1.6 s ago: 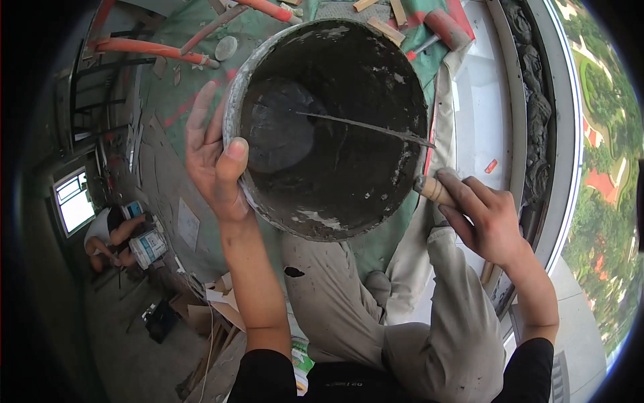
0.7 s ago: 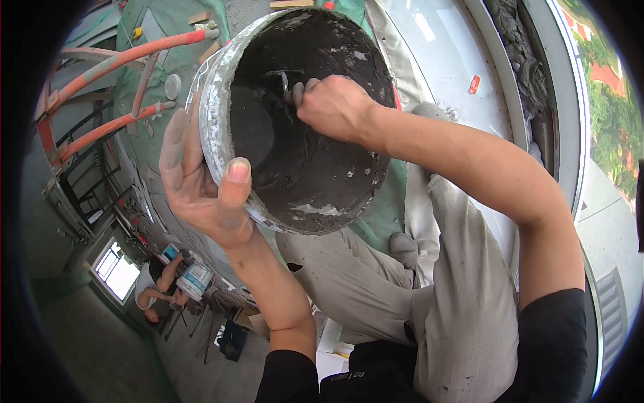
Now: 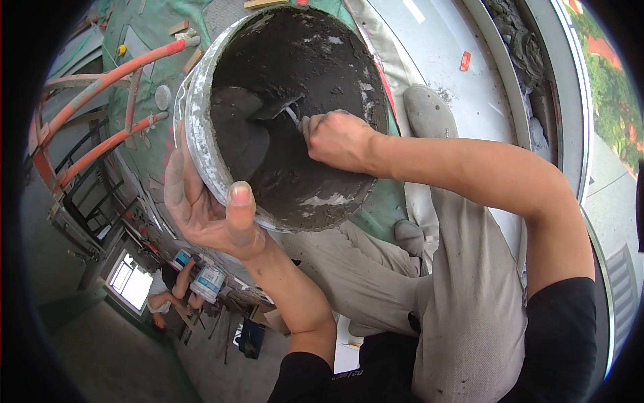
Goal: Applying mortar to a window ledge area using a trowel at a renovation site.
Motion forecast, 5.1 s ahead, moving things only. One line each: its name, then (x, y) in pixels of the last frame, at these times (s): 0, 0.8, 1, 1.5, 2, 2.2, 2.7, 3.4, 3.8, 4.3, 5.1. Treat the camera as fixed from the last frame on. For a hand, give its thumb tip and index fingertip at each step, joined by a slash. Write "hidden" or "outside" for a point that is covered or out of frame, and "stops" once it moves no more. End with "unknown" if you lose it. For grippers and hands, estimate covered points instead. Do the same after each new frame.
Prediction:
mortar-stained white bucket: (284, 119) (297, 124) (300, 126) (303, 123) (298, 125) (296, 124) (292, 132) (263, 132) (255, 130) (244, 139) (241, 120)
wooden-handled steel trowel: (284, 109) (286, 106) (288, 113) (289, 118) (287, 138) (286, 142) (289, 164) (528, 155) (571, 179) (561, 158) (547, 160)
left hand: (240, 181)/(172, 143) (257, 204)/(207, 183) (257, 204)/(214, 191) (261, 196)/(233, 199) (255, 200)/(230, 204) (254, 204)/(230, 206) (250, 220)/(224, 218) (199, 203)/(184, 191) (181, 196)/(167, 176) (173, 206)/(158, 177) (157, 135)/(140, 114)
right hand: (324, 141)/(321, 128) (315, 134)/(318, 133) (317, 142)/(319, 141) (314, 143)/(313, 142) (312, 157)/(312, 153) (310, 158)/(318, 152) (304, 165)/(333, 166) (550, 246)/(545, 212) (549, 233)/(566, 217) (537, 206)/(554, 193) (542, 254)/(556, 227)

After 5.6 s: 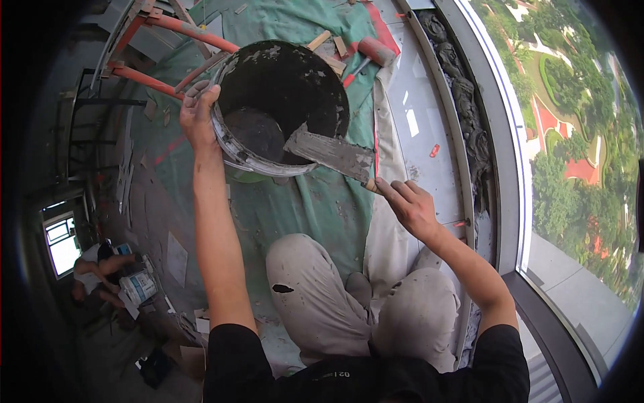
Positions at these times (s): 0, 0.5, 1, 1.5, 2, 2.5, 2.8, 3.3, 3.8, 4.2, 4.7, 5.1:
mortar-stained white bucket: (280, 109) (271, 123) (254, 135) (264, 159) (266, 161) (277, 164) (304, 154) (302, 170) (303, 174) (308, 160) (271, 159) (268, 161)
wooden-handled steel trowel: (347, 163) (342, 128) (400, 182) (395, 136) (364, 142) (350, 158) (368, 138) (394, 174) (381, 234) (522, 219) (484, 187) (372, 152)
left hand: (212, 87)/(205, 80) (210, 109)/(205, 91) (189, 138)/(190, 116) (237, 129)/(220, 109) (246, 140)/(230, 111) (260, 150)/(240, 117) (304, 144)/(291, 108) (324, 159)/(314, 127) (315, 164)/(307, 127) (265, 147)/(260, 115) (203, 162)/(202, 128) (203, 155)/(208, 130)
right hand: (395, 201)/(382, 180) (400, 163)/(386, 165) (440, 211)/(435, 213) (427, 166)/(425, 172) (400, 167)/(397, 165) (379, 167)/(380, 170) (398, 161)/(404, 158) (410, 185)/(419, 184) (402, 233)/(404, 247) (484, 270)/(494, 254) (466, 223)/(471, 214) (393, 213)/(386, 183)

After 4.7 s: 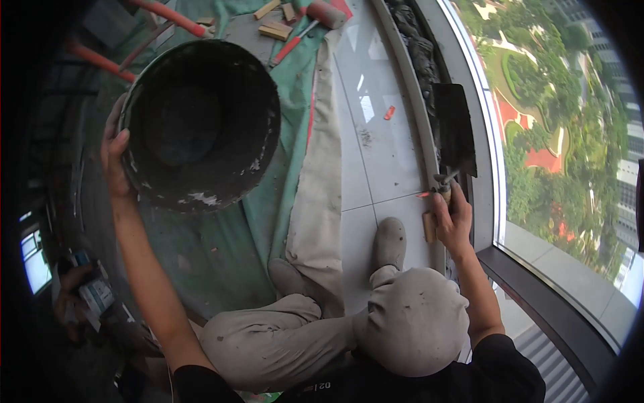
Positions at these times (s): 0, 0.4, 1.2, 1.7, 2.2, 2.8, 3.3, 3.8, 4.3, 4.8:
mortar-stained white bucket: (199, 126) (196, 129) (192, 135) (203, 148) (229, 156) (238, 155) (239, 150) (242, 155) (237, 148) (227, 124)
wooden-handled steel trowel: (453, 153) (314, 105) (218, 131) (246, 90) (253, 129) (246, 148) (216, 161) (216, 171) (223, 173) (395, 159)
left hand: (123, 129)/(130, 96) (125, 123)/(137, 98) (125, 126)/(140, 93) (181, 134)/(178, 93) (203, 157)/(195, 106) (196, 163)/(186, 111) (192, 159)/(183, 112) (199, 170)/(185, 120) (194, 162)/(180, 116) (158, 116)/(163, 93)
right hand: (434, 195)/(438, 185) (343, 179)/(333, 144) (269, 173)/(250, 145) (273, 114)/(263, 103) (263, 144)/(259, 140) (247, 153)/(258, 164) (221, 159)/(230, 177) (220, 171)/(223, 183) (238, 170)/(234, 187) (421, 237)/(416, 211)

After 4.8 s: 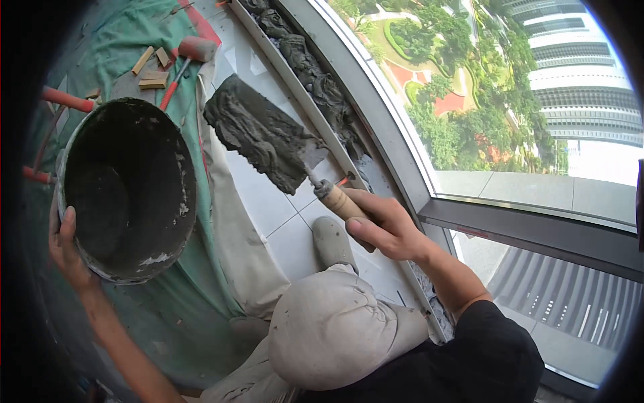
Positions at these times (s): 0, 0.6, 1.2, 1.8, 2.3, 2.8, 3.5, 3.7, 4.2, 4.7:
mortar-stained white bucket: (127, 191) (121, 196) (101, 219) (110, 223) (113, 224) (116, 223) (113, 222) (117, 222) (121, 224) (114, 219)
wooden-handled steel trowel: (290, 159) (376, 151) (121, 209) (91, 235) (111, 226) (100, 234) (118, 219) (85, 243) (102, 229) (123, 209)
left hand: (66, 207)/(65, 182) (59, 223)/(59, 198) (48, 243)/(47, 207) (54, 225)/(57, 180) (48, 229)/(53, 190) (51, 221)/(54, 180) (47, 228)/(53, 192) (51, 223)/(55, 186) (53, 220)/(57, 180) (51, 218)/(55, 177)
right hand: (349, 225)/(334, 202) (374, 198)/(377, 184) (177, 231)/(157, 208) (119, 240)/(119, 236) (141, 227)/(141, 223) (143, 242)/(140, 239) (149, 228)/(148, 224) (124, 239)/(123, 236) (136, 224)/(136, 222) (150, 215)/(147, 210)

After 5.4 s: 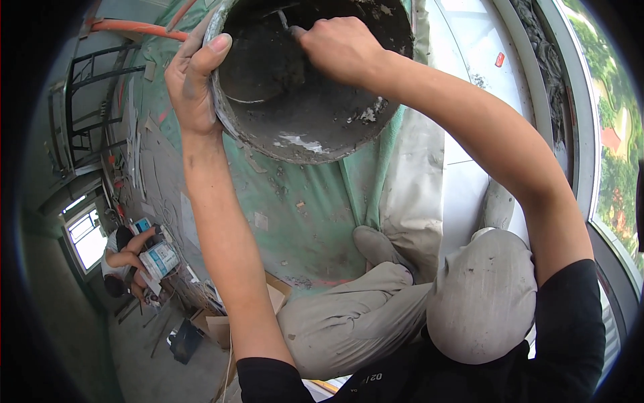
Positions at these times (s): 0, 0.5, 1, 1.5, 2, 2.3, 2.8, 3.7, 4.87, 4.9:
mortar-stained white bucket: (310, 69) (322, 71) (325, 68) (342, 65) (356, 61) (366, 63) (353, 67) (314, 58) (330, 73) (329, 77)
wooden-handled steel trowel: (282, 18) (295, 17) (321, 18) (324, 72) (308, 83) (308, 87) (326, 93) (577, 171) (335, 55) (337, 57)
left hand: (217, 36)/(230, 11) (239, 41)/(243, 11) (270, 47)/(257, 11) (281, 64)/(261, 20) (303, 63)/(274, 21) (321, 70)/(286, 23) (325, 80)/(282, 28) (221, 49)/(219, 33) (274, 72)/(256, 28) (274, 76)/(255, 30)
right hand: (322, 55)/(322, 54) (329, 53)/(330, 53) (352, 46)/(355, 47) (340, 106)/(340, 106) (340, 114)/(332, 109) (322, 111)/(332, 117) (336, 95)/(354, 116) (554, 222)/(569, 206) (359, 75)/(357, 73) (356, 83)/(353, 80)

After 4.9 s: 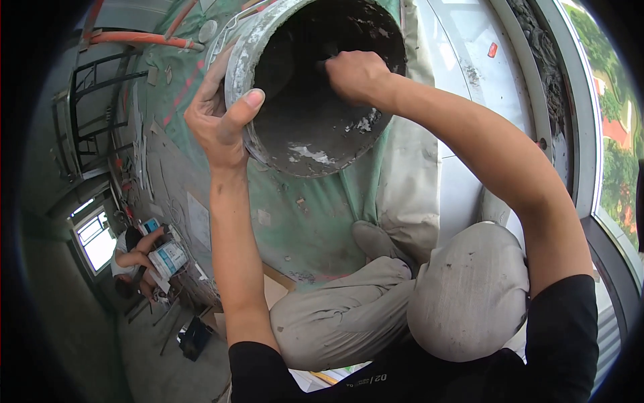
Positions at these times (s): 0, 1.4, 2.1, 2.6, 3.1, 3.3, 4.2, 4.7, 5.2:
mortar-stained white bucket: (310, 83) (324, 84) (287, 63) (255, 57) (253, 64) (259, 62) (262, 71) (291, 80) (308, 58)
wooden-handled steel trowel: (326, 58) (294, 117) (343, 92) (335, 93) (423, 74) (343, 69) (443, 102) (413, 119) (432, 137)
left hand: (257, 88)/(240, 44) (251, 102)/(234, 55) (203, 84)/(199, 55) (160, 80)/(173, 62) (162, 81)/(172, 60) (176, 70)/(180, 52) (189, 58)/(196, 36) (299, 37)/(272, 10) (263, 46)/(250, 18)
right hand: (346, 83)/(344, 80) (297, 114)/(312, 123) (414, 121)/(397, 134) (403, 127)/(381, 102) (460, 158)/(450, 130) (401, 108)/(403, 125) (484, 140)/(480, 144) (445, 122)/(458, 131) (495, 168)/(478, 179)

